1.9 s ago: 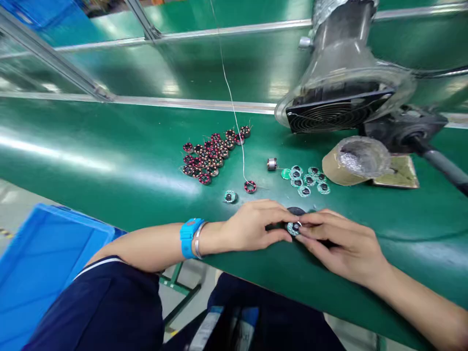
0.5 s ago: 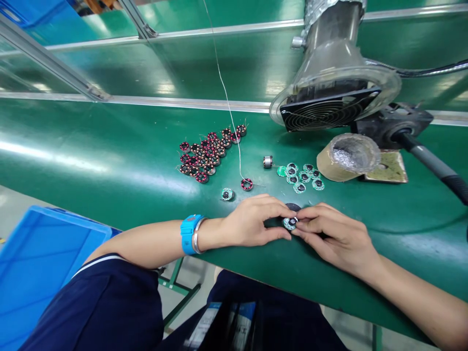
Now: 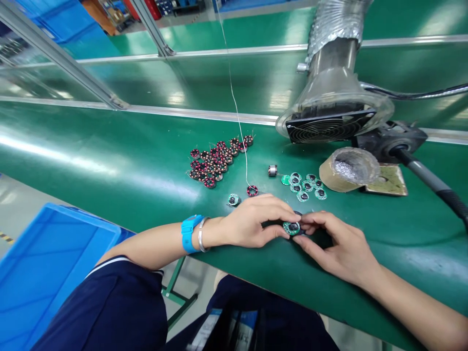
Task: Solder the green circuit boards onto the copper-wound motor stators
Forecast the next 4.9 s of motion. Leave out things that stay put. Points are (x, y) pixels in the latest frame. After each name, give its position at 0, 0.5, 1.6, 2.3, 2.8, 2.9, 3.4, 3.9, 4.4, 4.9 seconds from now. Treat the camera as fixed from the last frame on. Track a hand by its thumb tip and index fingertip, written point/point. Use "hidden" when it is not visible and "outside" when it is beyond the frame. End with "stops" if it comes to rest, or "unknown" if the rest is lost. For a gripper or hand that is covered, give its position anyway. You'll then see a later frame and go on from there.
stator fitted with green circuit board: (292, 228) (296, 232) (232, 200) (205, 125) (234, 192) stops
red copper-wound stator: (252, 191) (252, 191) (252, 191) (252, 191) (252, 191) (252, 191) (252, 191) (263, 203) (297, 222) (299, 222)
solder wire: (238, 112) (238, 112) (238, 112) (238, 112) (238, 112) (238, 112) (252, 118) (246, 130) stops
left hand: (292, 233)/(302, 223) (293, 239)/(306, 209) (240, 211)/(239, 190) (211, 132)/(210, 125) (233, 198)/(239, 189) (234, 203)/(239, 192) (271, 217)/(253, 197) (262, 209)/(275, 200) (304, 235)/(299, 217) (299, 222)/(284, 225)
right hand: (300, 236)/(301, 223) (299, 239)/(304, 233) (301, 246)/(298, 242) (301, 239)/(296, 235) (302, 238)/(296, 237) (302, 237)/(296, 237) (305, 239)/(301, 239) (307, 236)/(305, 228) (307, 232)/(308, 218) (298, 228)/(299, 218)

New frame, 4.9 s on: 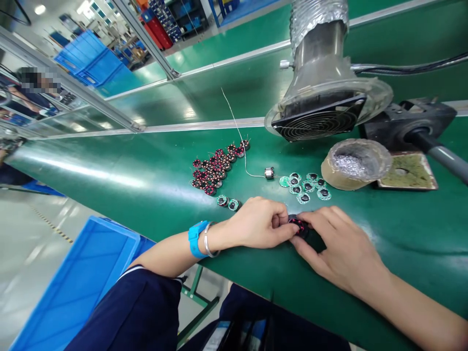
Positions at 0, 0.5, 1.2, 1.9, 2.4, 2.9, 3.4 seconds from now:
red copper-wound stator: (298, 227) (300, 227) (292, 225) (292, 226) (283, 227) (286, 226) (288, 229)
round green circuit board: (324, 194) (324, 194) (323, 201) (319, 222) (289, 227) (294, 225) (295, 228)
left hand: (298, 228)/(281, 231) (288, 225)/(273, 231) (269, 222)/(281, 215) (291, 238)/(295, 221) (281, 220)/(286, 224) (286, 234)/(295, 220) (284, 231)/(288, 225)
right hand: (296, 234)/(298, 223) (296, 233)/(291, 219) (320, 205)/(326, 194) (323, 227)/(314, 215) (288, 235)/(290, 222) (292, 233)/(292, 221) (293, 236)/(288, 220)

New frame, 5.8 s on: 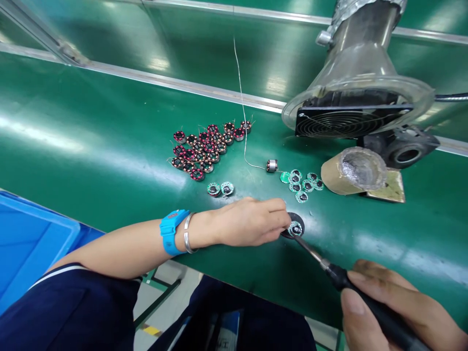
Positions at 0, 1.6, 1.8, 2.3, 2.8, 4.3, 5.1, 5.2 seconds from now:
soldering iron: hidden hidden (382, 309) (377, 306) hidden (382, 267) (369, 282) (367, 281)

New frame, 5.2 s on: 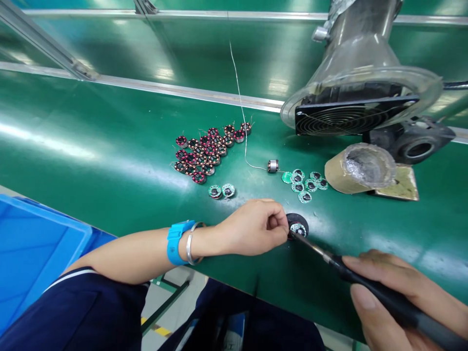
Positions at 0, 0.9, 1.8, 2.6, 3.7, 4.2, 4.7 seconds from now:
soldering iron: (369, 286) hidden (372, 289) (381, 260) (328, 260) (344, 268) (370, 281)
left hand: (282, 232)/(282, 235) (282, 232)/(283, 236) (281, 233)/(282, 236) (302, 247)/(300, 225) (283, 230)/(285, 230) stops

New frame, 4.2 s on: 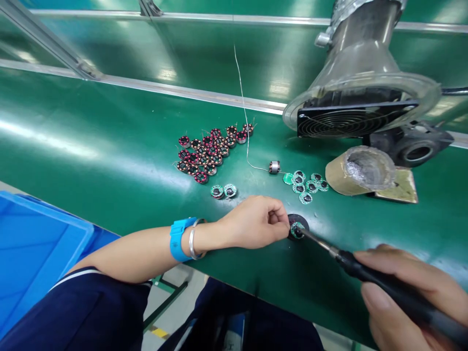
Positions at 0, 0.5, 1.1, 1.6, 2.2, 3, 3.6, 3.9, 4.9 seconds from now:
red copper-wound stator: (297, 231) (298, 231) (298, 230) (298, 232) (295, 227) (311, 234) (306, 232) (301, 232) (298, 231)
round green circuit board: (297, 230) (298, 230) (298, 229) (298, 231) (295, 226) (311, 233) (308, 233) (302, 231) (299, 231)
soldering iron: (344, 268) (370, 280) (376, 282) (353, 272) (330, 262) (351, 263) (347, 260) (338, 258) (334, 257)
left hand: (285, 230)/(284, 232) (285, 230)/(284, 232) (286, 230)/(283, 232) (284, 231)/(285, 233) (281, 234)/(286, 229) (296, 235)/(298, 230) (295, 235)/(294, 231) (294, 235)/(292, 228) (293, 234)/(288, 229)

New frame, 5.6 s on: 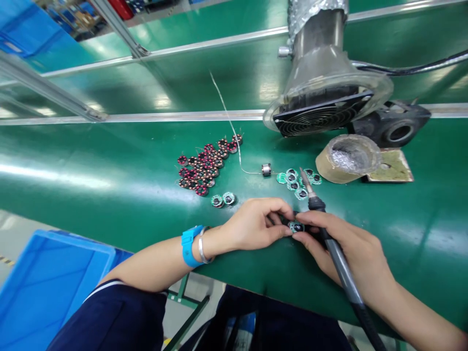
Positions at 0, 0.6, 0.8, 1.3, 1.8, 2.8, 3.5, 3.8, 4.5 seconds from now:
red copper-wound stator: (295, 227) (252, 233) (223, 220) (221, 215) (220, 210) stops
round green circuit board: (295, 226) (254, 233) (222, 219) (221, 214) (220, 209) stops
silver-sided copper-wound stator: (266, 170) (266, 170) (266, 170) (281, 196) (300, 229) (304, 230) (302, 227) (302, 227) hidden
round bright green circuit board: (282, 177) (282, 177) (282, 177) (282, 177) (282, 177) (282, 177) (282, 181) (302, 217) (315, 216)
soldering iron: (333, 246) (337, 243) (339, 246) (345, 255) (352, 254) (349, 246) (355, 248) (370, 256) (367, 245)
left hand: (293, 233)/(294, 226) (260, 243)/(255, 239) (221, 227)/(220, 225) (271, 179)/(273, 162) (301, 230)/(312, 229) (305, 241)/(305, 230) (282, 184)/(282, 179) (295, 223)/(300, 227) (316, 216)/(303, 211)
right hand: (301, 231)/(302, 218) (302, 246)/(307, 218) (302, 243)/(304, 221) (310, 239)/(312, 220) (320, 236)/(321, 221) (320, 232)/(316, 215) (323, 234)/(322, 215) (319, 237)/(329, 218) (312, 222)/(322, 214)

